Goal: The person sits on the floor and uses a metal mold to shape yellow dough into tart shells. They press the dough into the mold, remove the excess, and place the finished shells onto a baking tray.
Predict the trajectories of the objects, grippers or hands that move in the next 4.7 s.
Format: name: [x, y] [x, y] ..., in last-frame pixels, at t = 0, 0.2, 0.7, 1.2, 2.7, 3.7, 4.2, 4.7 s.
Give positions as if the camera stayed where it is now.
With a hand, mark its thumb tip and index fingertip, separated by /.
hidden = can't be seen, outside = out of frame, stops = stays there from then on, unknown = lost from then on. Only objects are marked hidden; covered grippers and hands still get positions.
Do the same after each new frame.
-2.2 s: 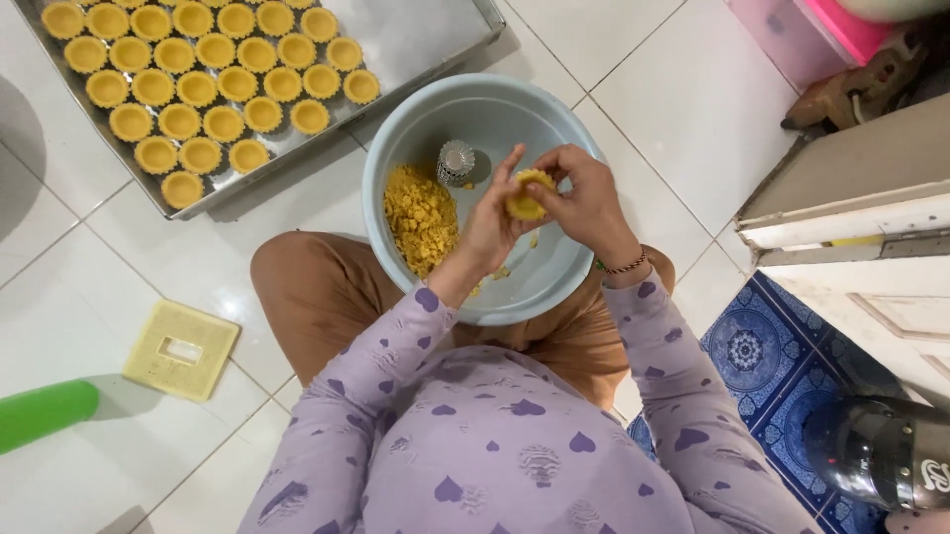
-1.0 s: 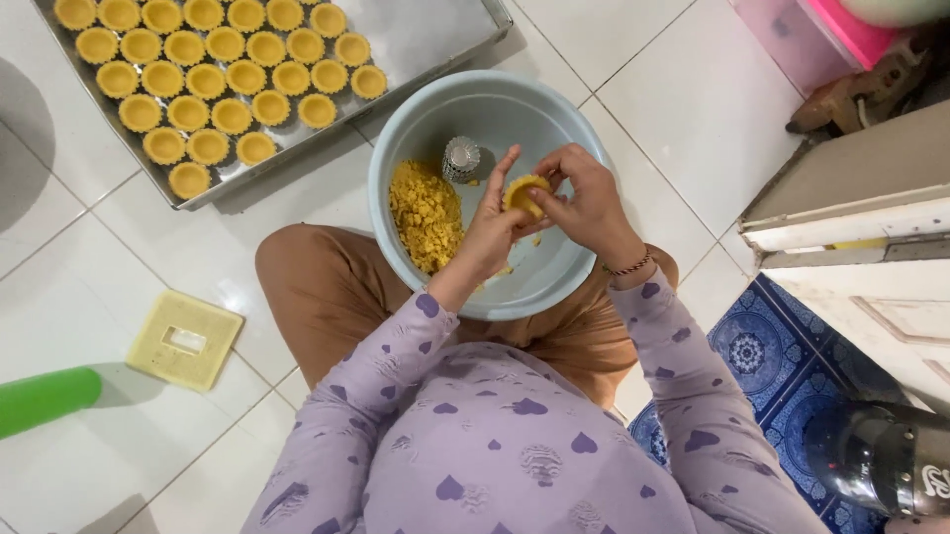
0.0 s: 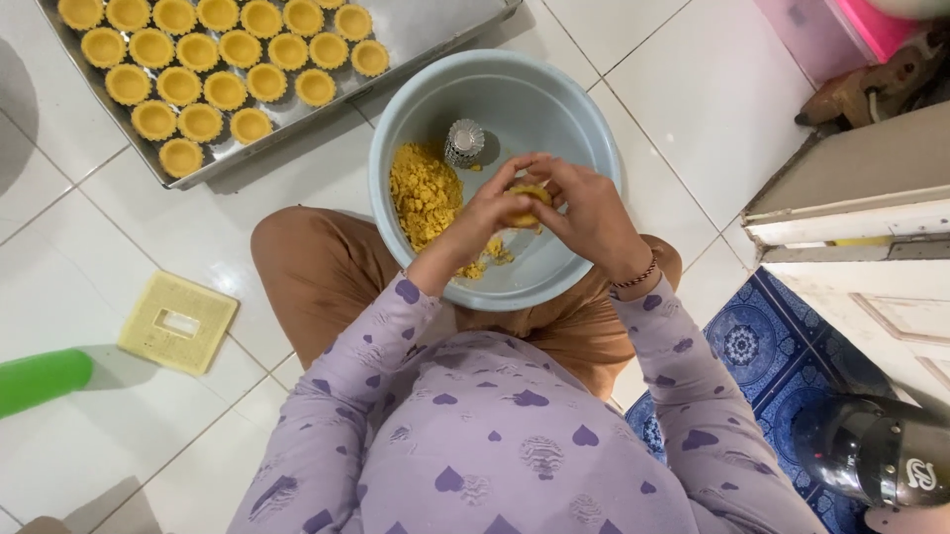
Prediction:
fluted tart mold lined with yellow dough: [527, 203] [514, 196] [531, 172] [510, 180] hidden hidden hidden hidden
left hand: [534, 196]/[545, 153] [482, 162]/[530, 157] [502, 143]/[543, 125] [442, 156]/[517, 135] [456, 196]/[478, 198] [455, 157]/[469, 131] stops
right hand: [529, 202]/[527, 170] [570, 174]/[556, 135] [571, 135]/[543, 94] [524, 219]/[564, 122] outside [487, 155]/[481, 137] [491, 156]/[486, 151] [489, 149]/[482, 144]

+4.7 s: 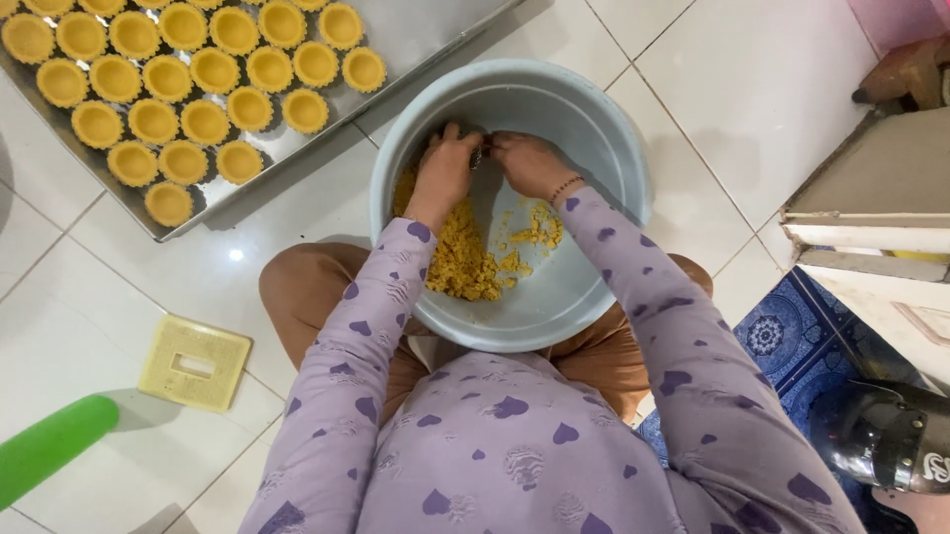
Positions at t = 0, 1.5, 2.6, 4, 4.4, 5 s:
fluted metal tart mold: [478, 153] [479, 198] [448, 304] [454, 311] [484, 322] [502, 329]
lump of yellow dough: hidden hidden [512, 201] [528, 280] [570, 242] [556, 233]
left hand: [459, 172]/[476, 143] [481, 171]/[481, 133] [459, 235]/[454, 199] [454, 232]/[453, 200] [471, 230]/[460, 205] [472, 235]/[473, 217]
right hand: [500, 163]/[491, 154] [482, 236]/[492, 239] [513, 207]/[517, 192] [517, 291]/[516, 292] [588, 215]/[556, 220] [567, 217]/[555, 208]

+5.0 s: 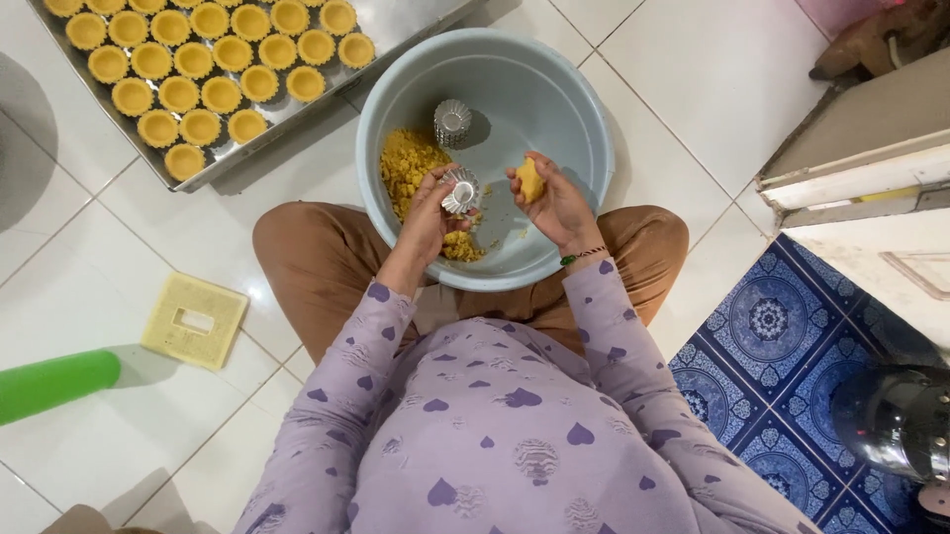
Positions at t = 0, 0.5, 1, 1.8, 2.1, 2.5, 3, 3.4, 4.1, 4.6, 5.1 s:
fluted metal tart mold: [459, 193] [466, 197] [476, 188] [492, 190] [500, 195] [512, 186] [510, 188] [509, 190] stops
lump of yellow dough: [530, 178] [555, 172] [509, 179] [489, 187] [500, 192] [512, 183] [510, 184] [509, 185] stops
left hand: [453, 181]/[454, 169] [450, 181]/[461, 174] [449, 168]/[473, 166] [485, 202]/[480, 167] [491, 203]/[495, 161] [506, 201]/[502, 136] [503, 201]/[512, 139] [497, 198]/[505, 148] [483, 187]/[489, 166] [487, 196]/[490, 174] [489, 198]/[488, 160]
right hand: [537, 160]/[528, 157] [558, 136]/[549, 158] [493, 198]/[507, 157] [489, 196]/[486, 170] [501, 198]/[491, 174] [521, 194]/[509, 175] [518, 198]/[519, 185] [521, 190]/[520, 179] [506, 181]/[508, 173] [508, 181]/[509, 178] [502, 187]/[500, 201]

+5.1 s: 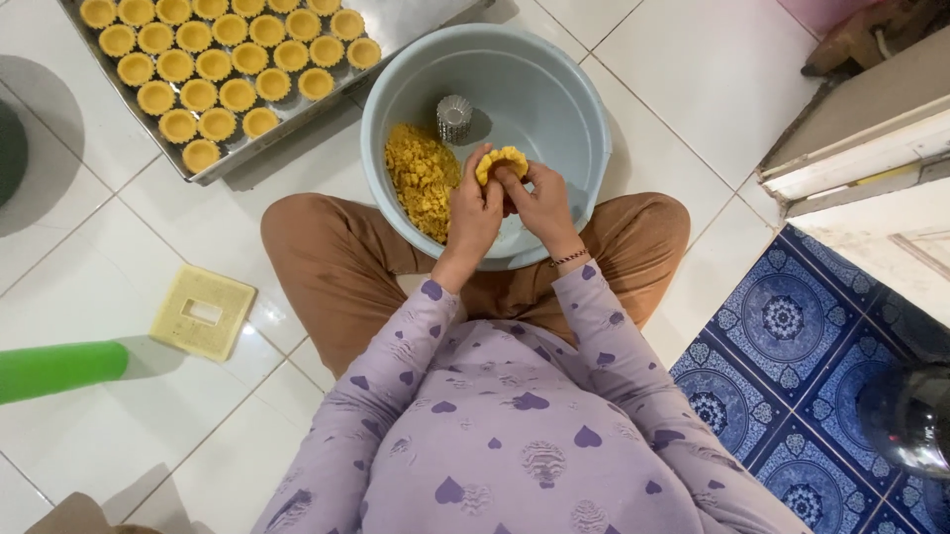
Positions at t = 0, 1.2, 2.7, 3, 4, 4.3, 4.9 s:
fluted metal tart mold: [502, 169] [506, 176] [507, 194] [499, 184] [489, 186] [504, 194] [502, 186]
lump of yellow dough: [502, 165] [506, 173] [507, 194] [499, 183] [488, 184] [504, 192] [502, 186]
left hand: [489, 176]/[488, 140] [496, 180]/[501, 132] [497, 193]/[501, 171] [499, 176]/[493, 159] [499, 190]/[507, 172] [496, 190]/[508, 181] [500, 190]/[506, 150]
right hand: [502, 170]/[501, 186] [502, 174]/[504, 186] [468, 263]/[447, 215] [509, 176]/[523, 139] [487, 207]/[487, 149] [465, 246]/[455, 183] [495, 176]/[495, 166]

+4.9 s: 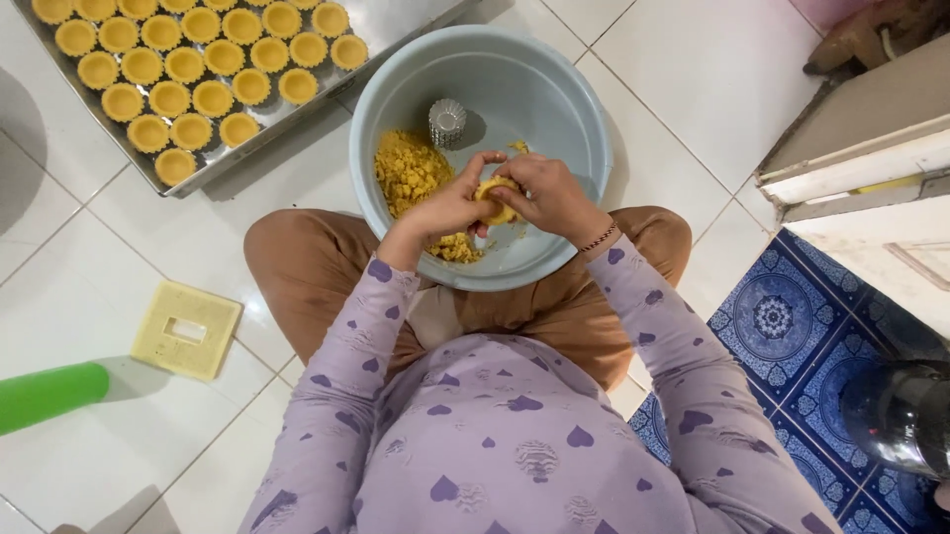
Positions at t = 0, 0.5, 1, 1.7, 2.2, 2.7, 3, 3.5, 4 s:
fluted metal tart mold: [499, 200] [501, 196] [509, 192] [512, 193] [514, 201] [514, 196] [516, 197] [518, 194] [509, 194]
lump of yellow dough: [499, 200] [501, 196] [509, 192] [512, 193] [514, 201] [514, 196] [516, 197] [518, 194] [509, 194]
left hand: [497, 205]/[503, 161] [504, 197]/[497, 154] [505, 201]/[501, 146] [502, 201]/[500, 143] [506, 205]/[514, 149] [508, 206]/[506, 135] [508, 207]/[515, 139] [512, 201]/[513, 130] [505, 199]/[513, 171]
right hand: [492, 191]/[492, 179] [501, 185]/[498, 172] [506, 184]/[514, 175] [513, 183]/[517, 175] [511, 197]/[513, 178] [513, 187]/[515, 174] [515, 196]/[521, 180] [517, 188]/[521, 175] [468, 276]/[442, 214]

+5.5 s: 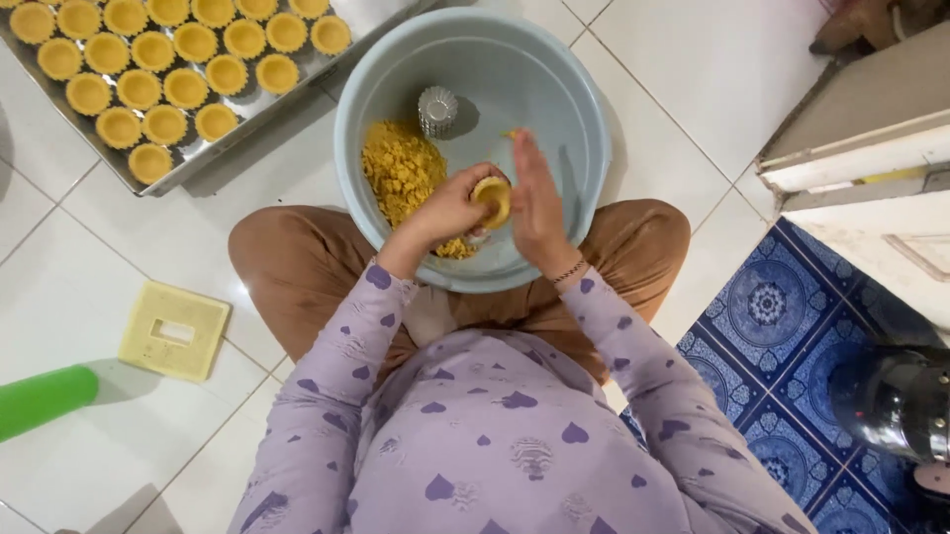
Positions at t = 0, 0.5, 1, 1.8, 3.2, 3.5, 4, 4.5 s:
fluted metal tart mold: [490, 202] [493, 209] [498, 190] [495, 205] [503, 196] stops
lump of yellow dough: [490, 202] [493, 209] [498, 189] [495, 205] [503, 196] stops
left hand: [495, 206]/[503, 186] [497, 210]/[499, 184] [497, 206]/[505, 189] [498, 209]/[506, 195] [496, 205]/[504, 153] [496, 193]/[495, 151] [497, 201]/[500, 149] [496, 203]/[503, 140]
right hand: [530, 194]/[517, 140] [512, 210]/[512, 151] [476, 266]/[464, 198] [512, 198]/[508, 142] [504, 189]/[506, 171] [501, 184]/[501, 172] [507, 181]/[510, 167] [502, 195]/[502, 170]

